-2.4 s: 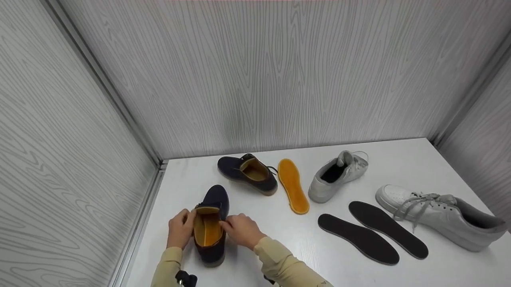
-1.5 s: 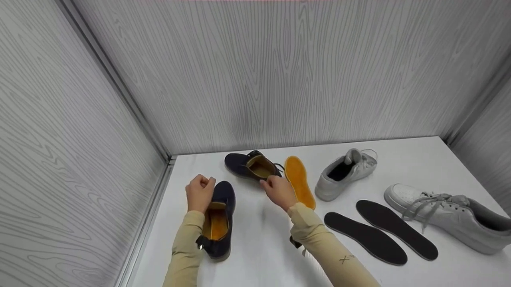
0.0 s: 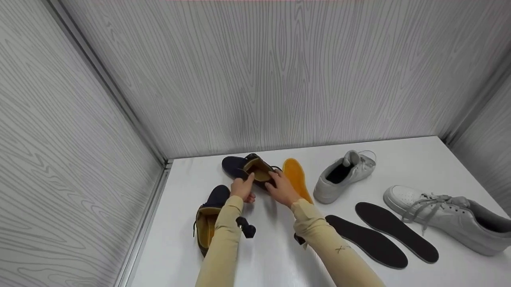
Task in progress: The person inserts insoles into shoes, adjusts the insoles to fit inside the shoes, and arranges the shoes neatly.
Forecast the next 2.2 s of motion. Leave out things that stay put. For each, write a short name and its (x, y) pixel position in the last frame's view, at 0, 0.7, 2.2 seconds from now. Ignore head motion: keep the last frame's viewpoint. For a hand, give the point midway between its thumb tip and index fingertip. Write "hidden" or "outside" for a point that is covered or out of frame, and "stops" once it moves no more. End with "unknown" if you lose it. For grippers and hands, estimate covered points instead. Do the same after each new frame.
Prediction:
left hand: (248, 174) (252, 180) (259, 174)
right hand: (265, 173) (264, 180) (280, 167)

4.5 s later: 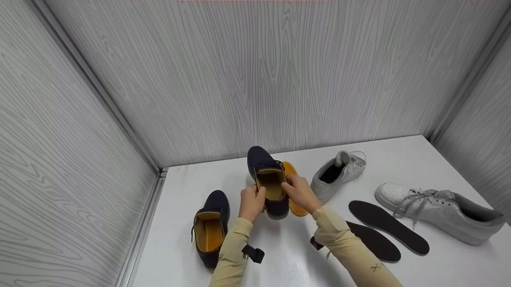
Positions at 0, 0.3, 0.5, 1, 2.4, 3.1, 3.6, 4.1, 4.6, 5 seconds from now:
navy shoe with tan lining: (268, 180) (268, 181) (269, 182) (271, 184) (278, 193) (281, 196) (282, 198) (284, 203) (288, 210) (289, 217)
left hand: (260, 188) (259, 189) (260, 190) (263, 192) (267, 201) (268, 204) (270, 207) (273, 211) (276, 219) (279, 226)
right hand: (281, 181) (281, 183) (282, 183) (284, 184) (290, 198) (293, 202) (294, 204) (297, 209) (299, 216) (303, 224)

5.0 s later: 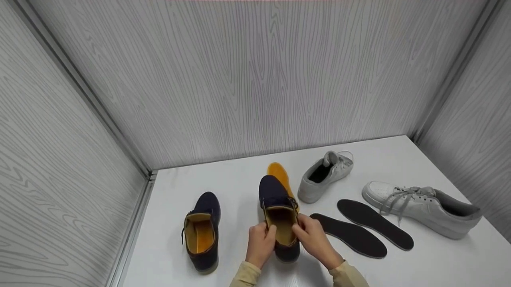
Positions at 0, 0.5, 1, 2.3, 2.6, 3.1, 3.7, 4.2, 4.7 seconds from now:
navy shoe with tan lining: (279, 216) (279, 225) (279, 236) (276, 247) stops
left hand: (269, 226) (269, 236) (269, 248) (266, 260) (266, 249) (263, 236) (268, 230) stops
right hand: (292, 223) (293, 232) (293, 244) (290, 257) (290, 255) (285, 239) (277, 230) (274, 232) (272, 229)

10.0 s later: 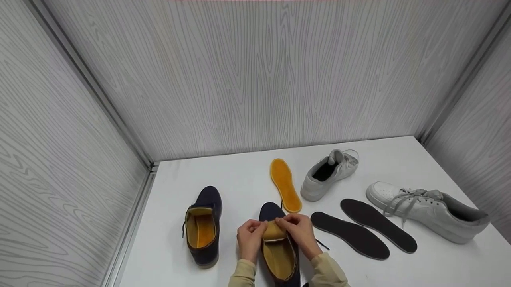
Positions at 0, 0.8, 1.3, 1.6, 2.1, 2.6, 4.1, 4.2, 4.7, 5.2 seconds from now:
yellow insole: (286, 186) (286, 186) (286, 186) (286, 186) (286, 187) (289, 195) (296, 204) (295, 204) (297, 205) (297, 201)
right hand: (276, 216) (284, 196) (288, 198) (284, 198) (285, 202) (289, 206) (293, 206) (293, 207) (292, 204) (291, 202)

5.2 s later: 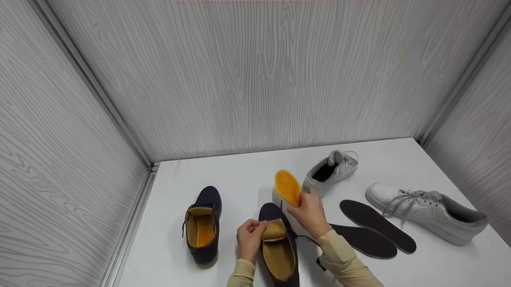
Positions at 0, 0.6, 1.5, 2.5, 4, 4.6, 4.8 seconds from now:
yellow insole: (296, 201) (295, 204) (293, 222) (285, 236) (289, 241) (292, 244) (291, 249)
left hand: (261, 219) (263, 216) (262, 200) (267, 205) (267, 209) (273, 218) (271, 217)
right hand: (291, 202) (292, 208) (292, 225) (282, 239) (281, 237) (285, 240) (283, 245)

